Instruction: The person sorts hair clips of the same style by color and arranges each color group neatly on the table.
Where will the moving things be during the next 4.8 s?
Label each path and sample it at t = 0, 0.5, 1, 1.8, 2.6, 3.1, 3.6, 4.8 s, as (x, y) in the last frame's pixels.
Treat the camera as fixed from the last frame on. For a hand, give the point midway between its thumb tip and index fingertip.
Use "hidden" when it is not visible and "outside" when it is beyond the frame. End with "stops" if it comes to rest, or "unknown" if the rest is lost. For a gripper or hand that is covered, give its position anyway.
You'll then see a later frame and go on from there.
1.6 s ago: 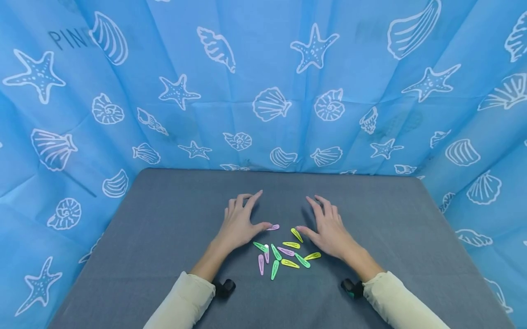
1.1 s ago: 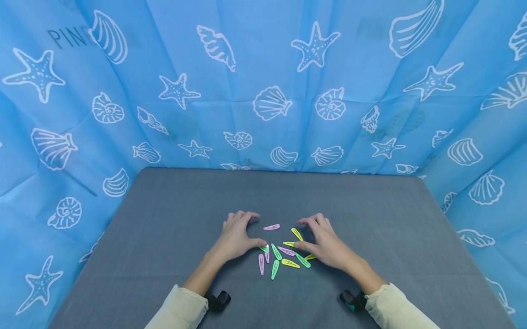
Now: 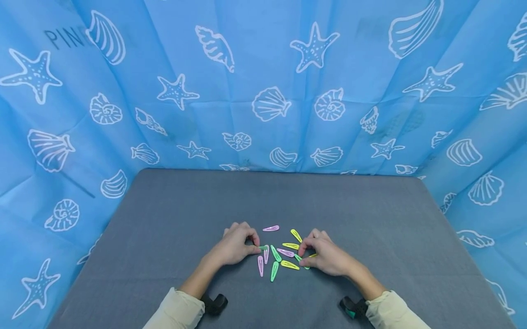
green hair clip: (261, 248) (258, 233) (249, 227) (239, 191) stops
green hair clip: (300, 260) (300, 260) (300, 260) (300, 260) (302, 259) (301, 244) (291, 227) (255, 190)
left hand: (264, 249) (262, 232) (254, 223) (243, 188) (244, 185) (247, 189) stops
right hand: (305, 262) (305, 261) (306, 261) (306, 261) (306, 258) (307, 243) (295, 222) (260, 188)

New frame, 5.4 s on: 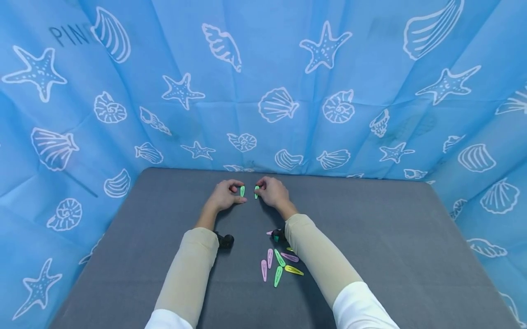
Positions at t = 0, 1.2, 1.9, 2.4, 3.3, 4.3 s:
green hair clip: (279, 258) (279, 258) (279, 258) (279, 258) (282, 245) (276, 198)
right hand: (261, 188) (269, 215) (279, 248) (281, 258) (284, 244) (280, 194)

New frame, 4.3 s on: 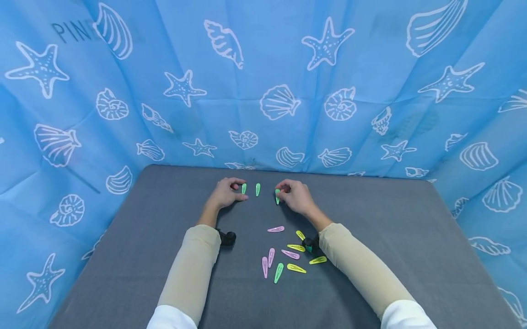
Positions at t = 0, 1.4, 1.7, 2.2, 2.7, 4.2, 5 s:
green hair clip: (278, 272) (278, 272) (278, 272) (278, 272) (278, 272) (276, 273) (293, 212)
right hand: (281, 192) (275, 183) (272, 192) (273, 222) (274, 252) (278, 273) (297, 207)

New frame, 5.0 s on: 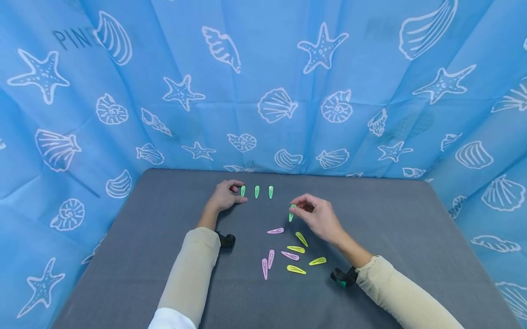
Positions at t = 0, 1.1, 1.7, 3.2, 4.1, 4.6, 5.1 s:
green hair clip: (291, 213) (289, 191) stops
pink hair clip: (264, 268) (264, 268) (264, 268) (264, 268) (265, 266) (262, 263) (243, 221)
left hand: (250, 192) (251, 191) (251, 191) (268, 232) (272, 267) (271, 260) (251, 214)
right hand: (296, 208) (295, 187) (294, 186) (283, 228) (285, 233) stops

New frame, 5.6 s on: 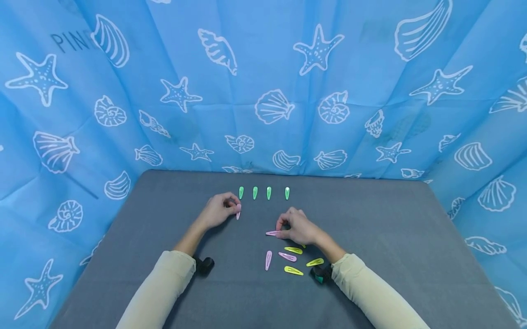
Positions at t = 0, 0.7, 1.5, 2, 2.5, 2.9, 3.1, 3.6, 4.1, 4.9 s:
pink hair clip: (273, 233) (274, 235) (276, 224) (263, 216) (252, 213) stops
right hand: (283, 234) (284, 235) (279, 222) (266, 211) (256, 208) (255, 206) (256, 205) (257, 218) (265, 248) (271, 259)

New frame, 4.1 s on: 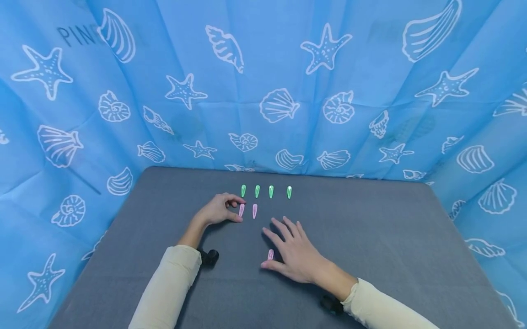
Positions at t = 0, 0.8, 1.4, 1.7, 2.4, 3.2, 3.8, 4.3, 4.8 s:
pink hair clip: (270, 256) (270, 258) (267, 256) (271, 250) (272, 217) (270, 211) stops
right hand: (268, 246) (274, 257) (275, 260) (275, 247) (277, 212) (274, 206) (273, 209) (274, 230) (280, 245)

